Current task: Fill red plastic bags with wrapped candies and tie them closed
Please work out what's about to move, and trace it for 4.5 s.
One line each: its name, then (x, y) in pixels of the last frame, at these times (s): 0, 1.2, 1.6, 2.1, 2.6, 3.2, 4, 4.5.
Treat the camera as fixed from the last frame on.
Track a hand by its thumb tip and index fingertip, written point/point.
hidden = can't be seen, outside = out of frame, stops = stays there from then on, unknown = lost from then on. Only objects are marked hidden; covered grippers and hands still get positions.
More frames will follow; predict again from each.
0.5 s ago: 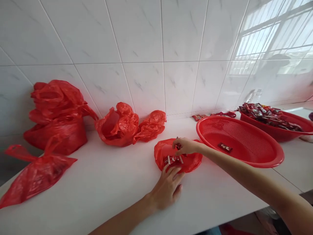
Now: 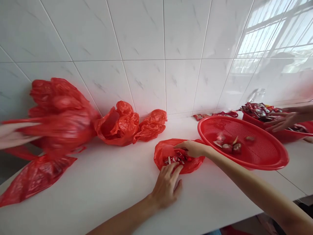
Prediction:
red wrapped candy: hidden hidden (248, 159) (248, 159) (232, 145) (222, 138) (217, 133) (182, 140)
left hand: (179, 180)/(183, 166) (180, 175)/(183, 168) (182, 183)/(190, 173) (183, 184)/(192, 173) (183, 186)/(193, 177) (181, 183)/(193, 173) (182, 186)/(193, 181) (183, 192)/(195, 186)
right hand: (188, 152)/(173, 150) (207, 138)/(199, 131) (230, 138)/(222, 132) (253, 162)/(230, 142) (239, 148)/(230, 146) (223, 141)/(218, 139) (216, 139)/(220, 139) (180, 147)/(184, 146)

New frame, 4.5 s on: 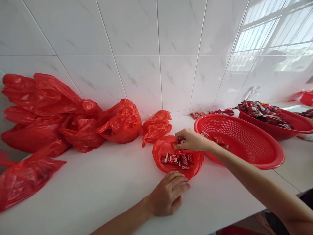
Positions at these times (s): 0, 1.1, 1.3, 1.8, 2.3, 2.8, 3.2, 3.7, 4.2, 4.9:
red plastic bag: (178, 157) (176, 156) (175, 155) (168, 154) (180, 159) (177, 154) (180, 148) (183, 145) (181, 146) (170, 151)
handful of wrapped candies: (178, 159) (177, 156) (180, 153) hidden hidden hidden hidden hidden hidden hidden
left hand: (180, 194)/(192, 188) (151, 141)/(155, 135) (145, 131)/(146, 126) (160, 107)/(159, 100) (185, 107)/(187, 102) (182, 92)/(183, 90) (151, 109)/(146, 100) (160, 139)/(155, 111) (157, 122)/(149, 131) (155, 123)/(156, 124)
right hand: (176, 148)/(180, 147) (199, 154)/(187, 146) (202, 142)/(193, 143) (191, 101)/(189, 96) (172, 106)/(172, 83) (178, 132)/(174, 118) (205, 114)/(202, 121) (202, 111)/(201, 120) (204, 114)/(203, 121) (163, 119)/(171, 131)

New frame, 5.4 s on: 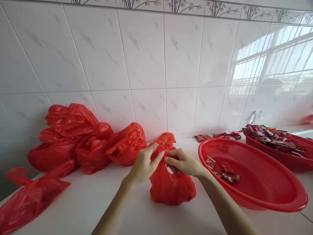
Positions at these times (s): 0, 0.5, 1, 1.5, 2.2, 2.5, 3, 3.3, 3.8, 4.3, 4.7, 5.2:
red plastic bag: (172, 183) (167, 188) (170, 187) (169, 182) (168, 185) (167, 184) (171, 184) (170, 191) (165, 196) (171, 179) (176, 177) (176, 177)
left hand: (163, 152)/(161, 156) (160, 162)/(156, 178) (167, 164)/(165, 166) (165, 153)/(164, 156) (158, 159)/(160, 157) (157, 156)/(158, 156) (170, 155)/(170, 160) (162, 147)/(162, 151) (161, 147)/(161, 150) (170, 165)/(150, 129) (182, 172)/(178, 149) (179, 171)/(176, 158)
right hand: (164, 160)/(172, 168) (172, 168)/(167, 169) (169, 166)/(168, 161) (169, 166)/(166, 158) (178, 182)/(180, 188) (175, 176)/(176, 177) (163, 156)/(166, 150) (157, 174)/(157, 176) (153, 176)/(155, 181) (163, 154)/(161, 160) (166, 151)/(164, 157) (164, 152)/(166, 160)

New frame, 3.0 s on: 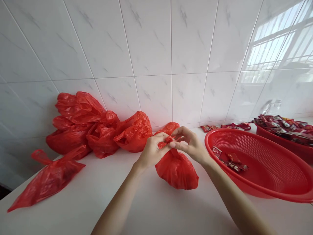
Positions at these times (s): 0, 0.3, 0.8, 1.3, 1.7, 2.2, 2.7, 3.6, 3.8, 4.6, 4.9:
red plastic bag: (177, 169) (177, 175) (172, 180) (177, 165) (182, 163) (182, 163) (182, 168) (175, 172) (174, 172) (169, 182) (175, 175)
left hand: (177, 142)/(176, 147) (168, 134)/(168, 139) (168, 134)/(167, 137) (177, 152)/(156, 116) (188, 158)/(184, 137) (185, 158)/(182, 145) (178, 150)/(178, 140) (170, 140)/(161, 152) (171, 142)/(160, 153) (175, 142)/(172, 150) (169, 132)/(169, 141)
right hand: (170, 143)/(172, 137) (163, 159)/(164, 161) (160, 161)/(161, 165) (170, 141)/(167, 147) (172, 138)/(170, 144) (170, 139)/(172, 147) (168, 146)/(163, 153) (176, 155)/(188, 158) (179, 156)/(191, 159) (167, 158)/(169, 163) (169, 159)/(170, 160)

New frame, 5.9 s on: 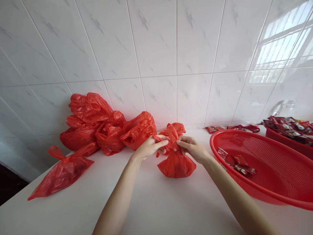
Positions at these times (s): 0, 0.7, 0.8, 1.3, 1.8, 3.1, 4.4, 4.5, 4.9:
red plastic bag: (176, 163) (175, 165) (175, 165) (175, 168) (180, 169) outside (35, 200) stops
left hand: (172, 141)/(169, 142) (172, 135)/(169, 136) (172, 134)/(170, 132) (173, 140)/(174, 137) (182, 154)/(170, 125) (48, 165)/(32, 168) outside outside (185, 171)/(189, 171)
right hand: (176, 141)/(179, 147) (172, 145)/(175, 152) (171, 146)/(176, 154) (174, 150)/(177, 156) (173, 145)/(188, 153) (225, 131)/(222, 126) (224, 125)/(222, 126) (225, 125)/(224, 126) (242, 128)/(241, 130)

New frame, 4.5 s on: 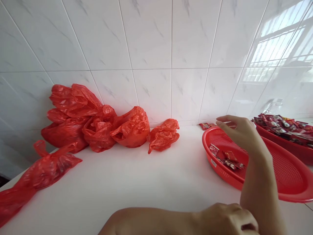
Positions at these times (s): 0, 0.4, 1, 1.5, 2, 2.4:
left hand: outside (177, 167)/(180, 167) (157, 137)/(157, 136) (147, 126)/(149, 128) (146, 125)/(150, 127) (146, 127)/(147, 128)
right hand: (218, 122)/(216, 123) (234, 125)/(233, 127) (182, 164)/(174, 155) (169, 142)/(169, 122) (165, 137)/(164, 137) (179, 135)/(179, 119)

